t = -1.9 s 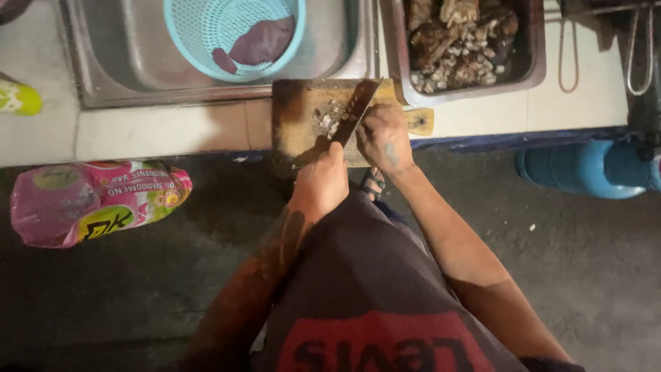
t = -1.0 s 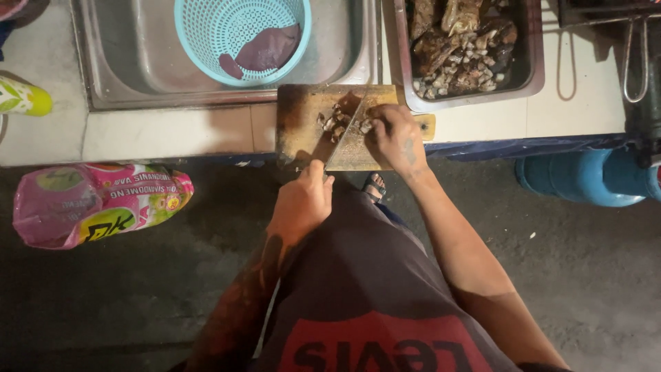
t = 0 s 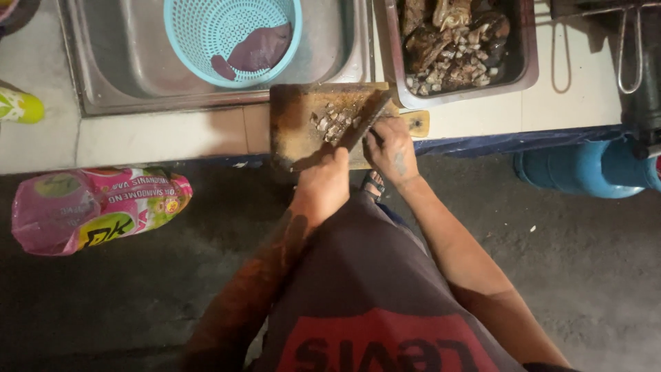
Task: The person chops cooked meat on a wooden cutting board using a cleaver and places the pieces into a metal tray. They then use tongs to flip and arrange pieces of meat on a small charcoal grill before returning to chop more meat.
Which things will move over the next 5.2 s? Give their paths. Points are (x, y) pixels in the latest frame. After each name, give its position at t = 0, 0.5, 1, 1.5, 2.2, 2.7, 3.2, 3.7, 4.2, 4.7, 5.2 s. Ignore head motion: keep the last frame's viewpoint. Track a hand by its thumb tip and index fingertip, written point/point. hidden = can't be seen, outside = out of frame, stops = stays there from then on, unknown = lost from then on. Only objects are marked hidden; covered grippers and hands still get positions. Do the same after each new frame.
steel cleaver: (365, 124) (347, 131) (345, 129) (355, 118) (359, 123) (314, 125) (308, 135) (369, 98) (419, 64) (331, 110) (331, 106)
chopped cooked meat pieces: (338, 123) (334, 122) (334, 121) (335, 120) (337, 120) (341, 124) (331, 119) (389, 85) (460, 50) (457, 70) (457, 70)
left hand: (340, 174)/(340, 165) (338, 182)/(330, 174) (336, 183)/(325, 172) (345, 166)/(339, 159) (345, 172)/(338, 167) (306, 178)/(292, 170) (310, 173)/(304, 177) (363, 143)/(351, 133) (406, 109)/(390, 102) (333, 158)/(321, 143) (362, 139)/(345, 134)
right hand: (366, 134)/(370, 133) (364, 132)/(366, 130) (363, 129)/(370, 132) (365, 133)/(370, 134) (365, 133)/(371, 133) (346, 137)/(348, 115) (327, 143)/(333, 102) (380, 102)/(399, 69) (433, 78)/(445, 67) (426, 96)/(433, 83) (465, 96)/(473, 97)

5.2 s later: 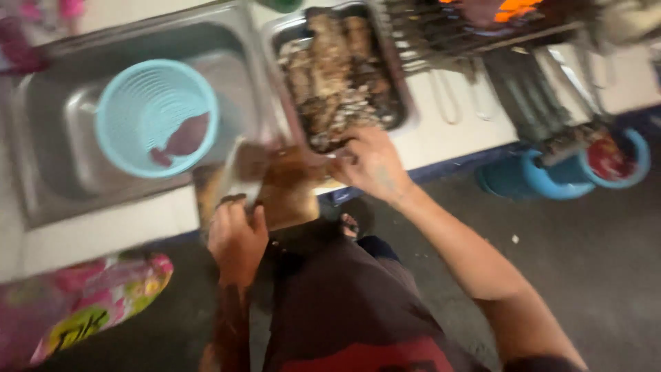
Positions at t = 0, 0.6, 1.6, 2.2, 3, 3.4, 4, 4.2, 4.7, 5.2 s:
metal tongs: (578, 81) (578, 81) (611, 78) outside outside outside outside outside outside outside
left hand: (260, 206)/(244, 204) (377, 198)/(373, 187) (604, 154)/(601, 144) outside outside outside outside outside outside outside/(651, 64)
right hand: (336, 154)/(344, 153) (511, 145)/(523, 131) (627, 127)/(632, 120) outside outside outside outside outside outside outside

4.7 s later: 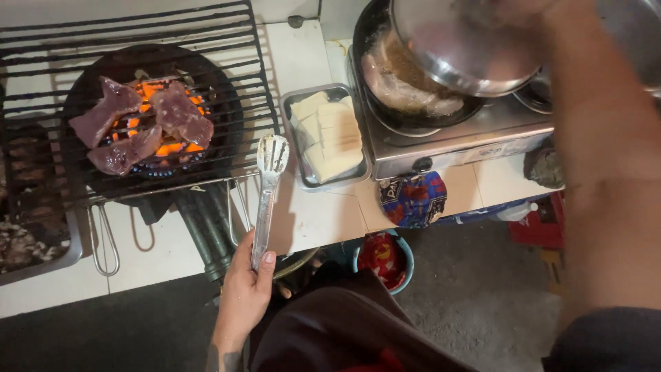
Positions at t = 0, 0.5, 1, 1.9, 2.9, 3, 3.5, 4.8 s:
metal tongs: (266, 200) (255, 207) (263, 206) (82, 228) (102, 186) (105, 182) (112, 166) (86, 139)
round metal pot lid: (470, 26) (423, 62) (423, 59) (381, 86) stops
broad meat slice: (182, 115) (182, 115) (182, 115) (182, 115) (182, 115) (178, 116) (178, 115) (177, 97)
left hand: (270, 253)/(257, 229) (261, 260)/(241, 241) (269, 256)/(248, 236) (89, 290)/(66, 270) (74, 240)/(70, 206) (69, 228)/(73, 198) (63, 210)/(69, 178) (44, 195)/(44, 162)
right hand: (461, 30)/(478, 17) (441, 50)/(429, 52) (441, 51)/(429, 50) (255, 230)/(255, 219) (234, 185)/(233, 180) (228, 173)/(228, 169) (200, 152)/(208, 134) (254, 183)/(255, 175)

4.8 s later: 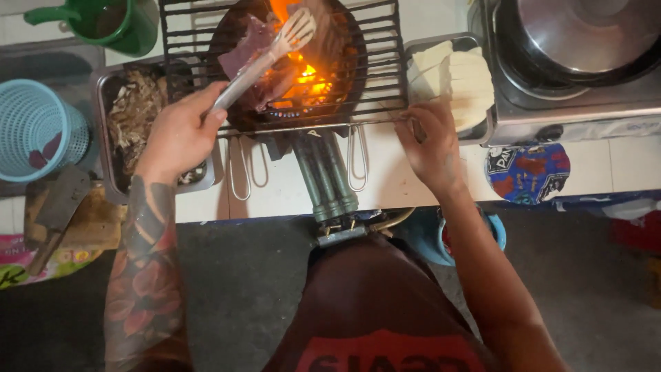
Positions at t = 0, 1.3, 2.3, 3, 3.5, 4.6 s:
metal tongs: (258, 64) (200, 121) (216, 135) (235, 132) (223, 122) (240, 124)
broad meat slice: (325, 31) (316, 59) stops
elongated meat slice: (275, 85) (275, 85) (275, 85) (275, 85) (249, 57) (275, 85)
left hand: (223, 113)/(224, 83) (177, 175)/(171, 153) (204, 180)/(201, 164) (225, 180)/(220, 161) (208, 178)/(200, 152) (231, 167)/(226, 147)
right hand: (398, 122)/(403, 114) (376, 151)/(382, 140) (344, 157)/(347, 149) (342, 158)/(345, 150) (367, 158)/(371, 150) (310, 122)/(304, 100)

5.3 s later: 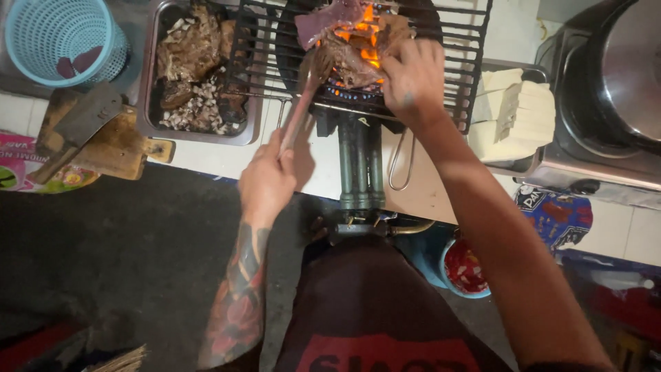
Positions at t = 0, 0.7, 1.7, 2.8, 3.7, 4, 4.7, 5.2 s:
metal tongs: (303, 103) (341, 108) (297, 39) (277, 13) outside (301, 13) (294, 18) (278, 25)
angular meat slice: (327, 20) (327, 20) (336, 15) (329, 3) (344, 8) (349, 7) (342, 11) (339, 13)
left hand: (285, 151)/(276, 129) (303, 158)/(305, 127) (257, 77)/(271, 43) (240, 46)/(246, 28) outside (267, 34)/(266, 13) (259, 41)/(264, 2) (245, 52)/(247, 37)
right hand: (391, 77)/(389, 69) (414, 120)/(420, 112) (427, 151)/(432, 145) (428, 159)/(436, 153) (424, 168)/(432, 162) (414, 159)/(422, 156) (411, 158)/(417, 154) (407, 159)/(411, 154)

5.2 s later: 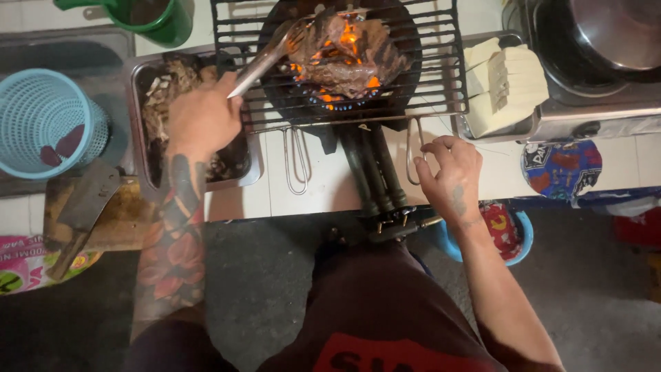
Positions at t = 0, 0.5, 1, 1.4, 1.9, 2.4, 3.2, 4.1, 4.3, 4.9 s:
metal tongs: (262, 64) (258, 69) (385, 129) (474, 99) (445, 83) (462, 119) (443, 145) (432, 153) (432, 153) hidden
left hand: (238, 98)/(234, 83) (243, 120)/(225, 91) (370, 193)/(353, 161) (463, 163)/(444, 131) (457, 122)/(434, 92) (486, 143)/(460, 111) (465, 182)/(434, 165) (274, 311)/(267, 291) (165, 328)/(158, 307) (65, 258)/(36, 241)
right hand: (421, 156)/(423, 150) (412, 157)/(419, 151) (450, 180)/(457, 169) (504, 188)/(514, 179) (516, 194)/(525, 186) (506, 190)/(515, 182) (502, 204)/(509, 194) (331, 264)/(329, 253) (245, 261)/(241, 252) (139, 238)/(121, 227)

